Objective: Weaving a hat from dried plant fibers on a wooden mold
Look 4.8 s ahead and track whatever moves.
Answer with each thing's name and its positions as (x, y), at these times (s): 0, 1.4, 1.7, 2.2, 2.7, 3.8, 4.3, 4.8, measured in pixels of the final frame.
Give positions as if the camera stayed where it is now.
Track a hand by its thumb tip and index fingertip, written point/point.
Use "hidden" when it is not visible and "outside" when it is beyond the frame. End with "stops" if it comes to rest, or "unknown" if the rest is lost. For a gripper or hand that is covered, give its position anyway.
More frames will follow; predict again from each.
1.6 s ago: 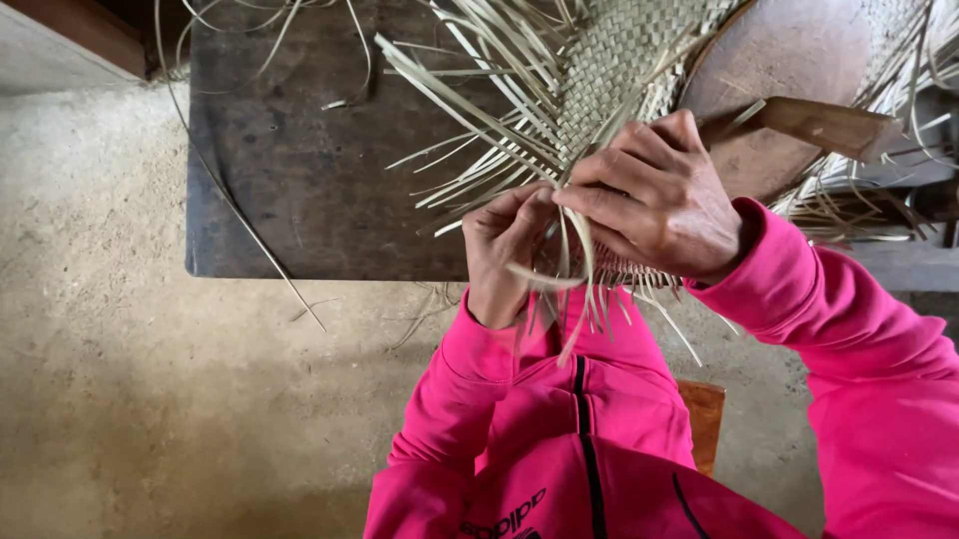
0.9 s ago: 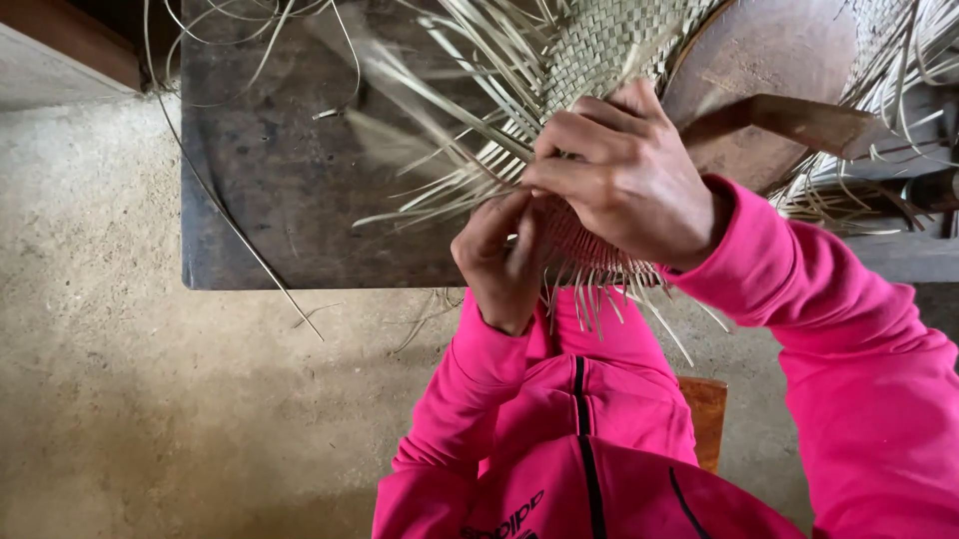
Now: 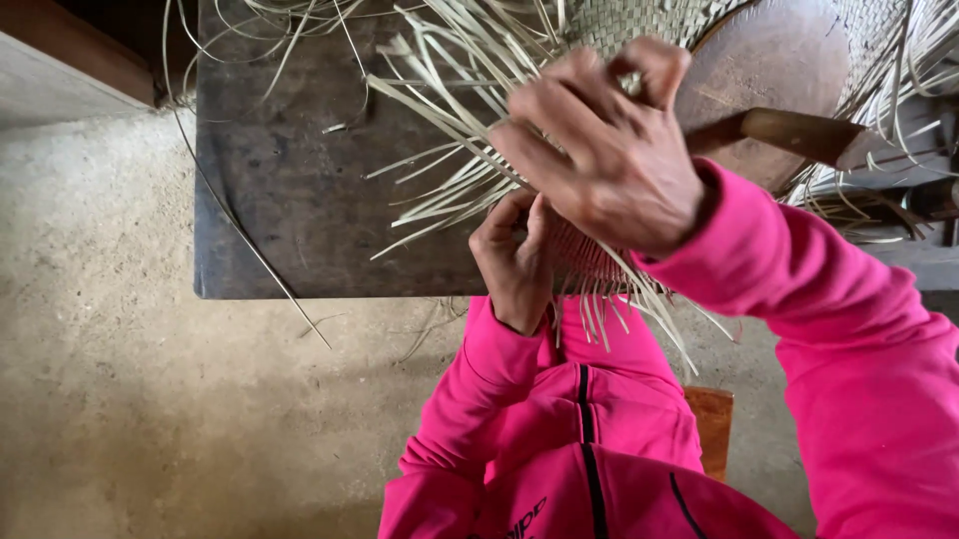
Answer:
partly woven straw hat: (614, 30) (608, 102) (613, 94) (616, 107) (612, 137) (612, 137) (608, 141) (605, 145)
left hand: (541, 197)/(552, 210) (546, 181)/(558, 190) (560, 192)/(551, 190) (579, 239)/(577, 243) (584, 235)/(564, 240) (562, 224)/(560, 242) (556, 237)/(572, 245) (556, 245)/(569, 245)
right hand: (540, 108)/(512, 137) (938, 317)/(922, 253) (866, 105)/(846, 85) (894, 76)/(840, 124) (847, 416)/(780, 408) (561, 335)/(564, 344) (584, 252)/(584, 241) (578, 246)/(586, 247)

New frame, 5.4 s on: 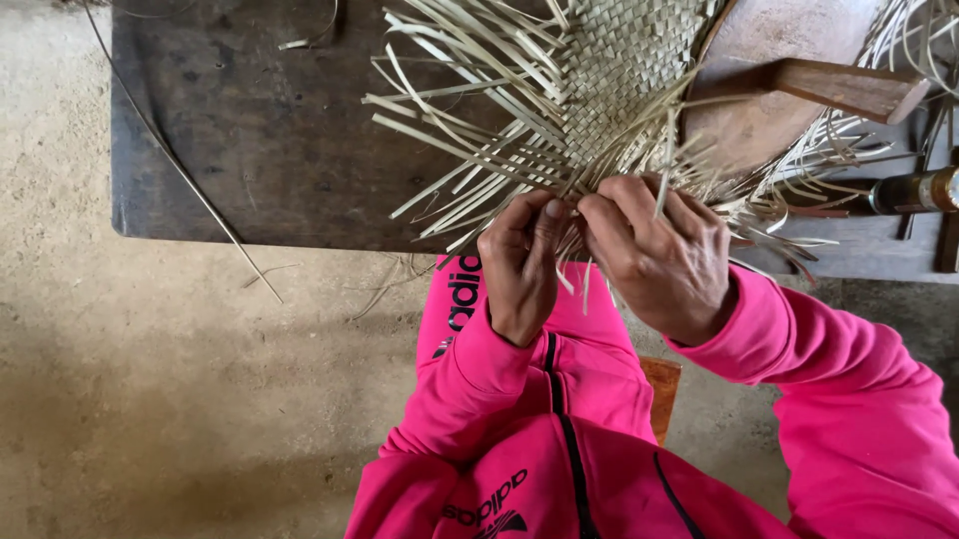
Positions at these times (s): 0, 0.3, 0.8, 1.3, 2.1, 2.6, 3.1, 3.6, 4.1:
partly woven straw hat: (625, 93) (624, 91) (628, 90) (628, 90) (628, 85) (626, 84) (627, 88) (629, 69) (628, 75)
right hand: (590, 201)/(594, 217) (598, 199)/(606, 213) (606, 228)/(596, 229) (580, 204)/(603, 229) (599, 213)/(597, 204) (578, 149)/(598, 184) (623, 204)/(599, 191) (571, 158)/(556, 180) (614, 205)/(577, 205)

